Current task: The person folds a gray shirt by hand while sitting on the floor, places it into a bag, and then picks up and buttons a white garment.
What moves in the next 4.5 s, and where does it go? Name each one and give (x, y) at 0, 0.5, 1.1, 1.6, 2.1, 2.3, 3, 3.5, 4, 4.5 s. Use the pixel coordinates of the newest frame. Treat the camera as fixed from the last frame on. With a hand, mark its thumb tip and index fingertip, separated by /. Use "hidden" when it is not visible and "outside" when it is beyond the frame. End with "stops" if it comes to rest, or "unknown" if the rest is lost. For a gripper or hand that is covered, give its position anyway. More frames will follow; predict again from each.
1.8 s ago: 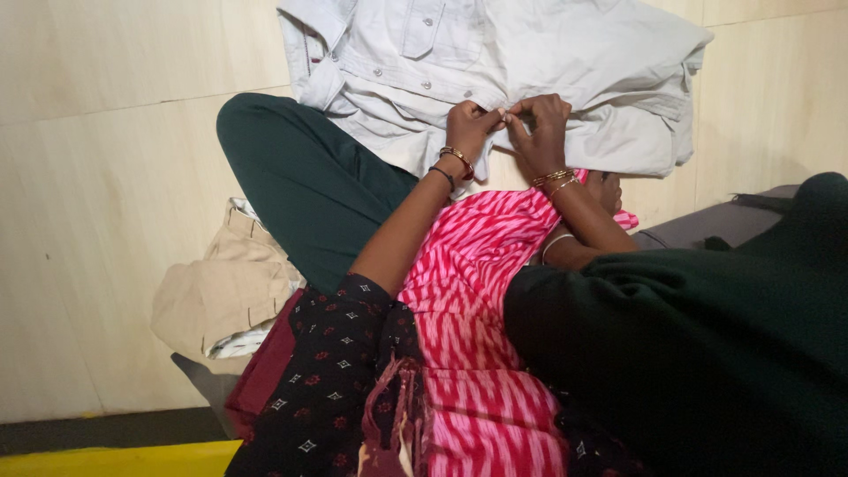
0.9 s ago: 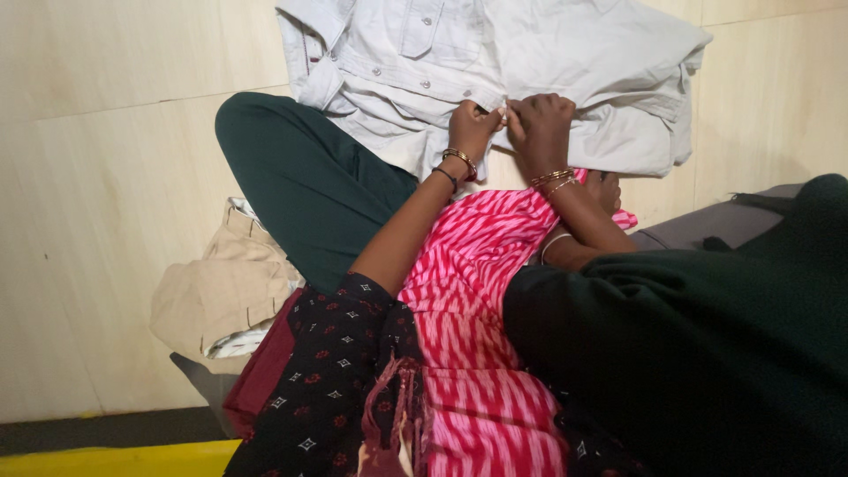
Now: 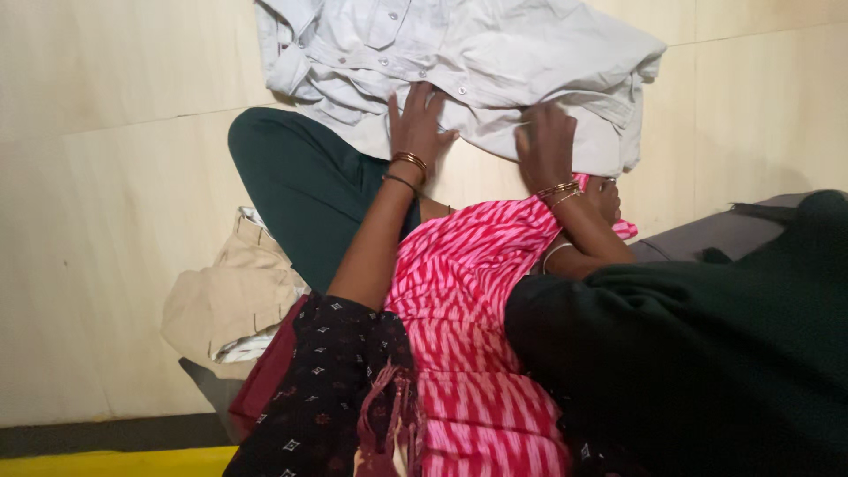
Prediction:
left hand: (458, 136)/(442, 100) (488, 149)/(489, 144) (491, 131)/(498, 116) (505, 106)/(508, 92) (500, 110)/(500, 108) (499, 112)/(497, 111) (503, 118)/(501, 115) (503, 127)/(497, 123) stops
right hand: (518, 134)/(526, 116) (529, 126)/(535, 103) (509, 138)/(512, 120) (507, 129)/(513, 120) (508, 126)/(511, 119) (508, 126)/(512, 119) (511, 125)/(513, 120) (502, 130)/(508, 126) stops

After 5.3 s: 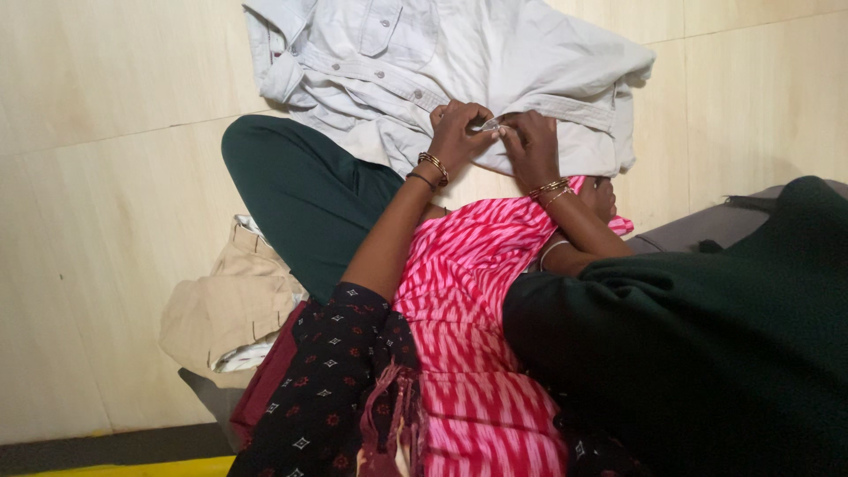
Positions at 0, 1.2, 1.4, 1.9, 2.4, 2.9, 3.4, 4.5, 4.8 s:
left hand: (501, 136)/(490, 124) (491, 130)/(493, 124) (487, 138)/(494, 128) (485, 129)/(487, 114) (480, 128)/(485, 112) (481, 117)/(478, 117) (491, 125)/(500, 112) (509, 113)/(510, 113) (507, 110)/(507, 105)
right hand: (501, 130)/(505, 128) (506, 138)/(503, 129) (516, 135)/(517, 116) (542, 120)/(559, 95) (537, 126)/(535, 113) (579, 122)/(579, 117) (511, 129)/(513, 116) (529, 131)/(538, 118) (528, 133)/(533, 120)

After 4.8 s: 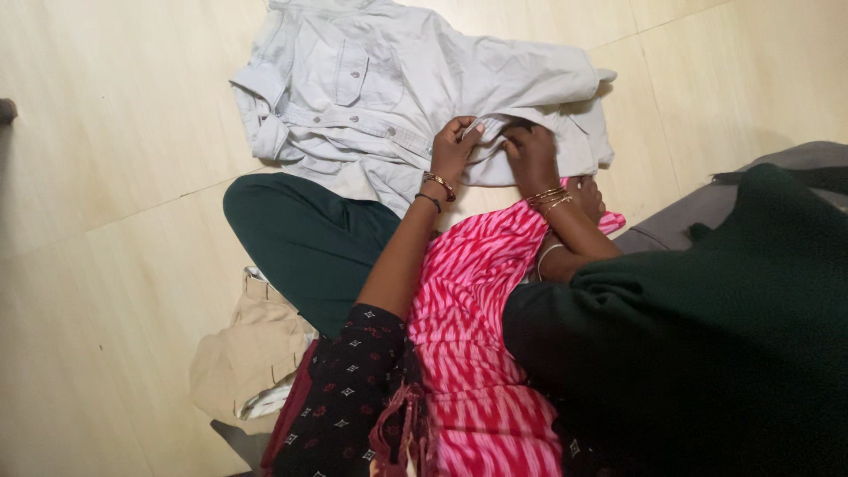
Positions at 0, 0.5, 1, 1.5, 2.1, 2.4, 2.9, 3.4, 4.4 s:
left hand: (482, 129)/(482, 124) (488, 126)/(487, 124) (502, 130)/(501, 127) (502, 130)/(502, 123) (507, 141)/(501, 131) (509, 140)/(504, 132) (498, 140)/(502, 131) (503, 134)/(503, 134) (424, 170)/(398, 147)
right hand: (505, 145)/(506, 134) (507, 143)/(507, 134) (512, 137)/(516, 126) (512, 141)/(510, 133) (514, 139)/(516, 131) (515, 140)/(524, 131) (505, 145)/(515, 121) (514, 140)/(521, 136) (481, 170)/(486, 117)

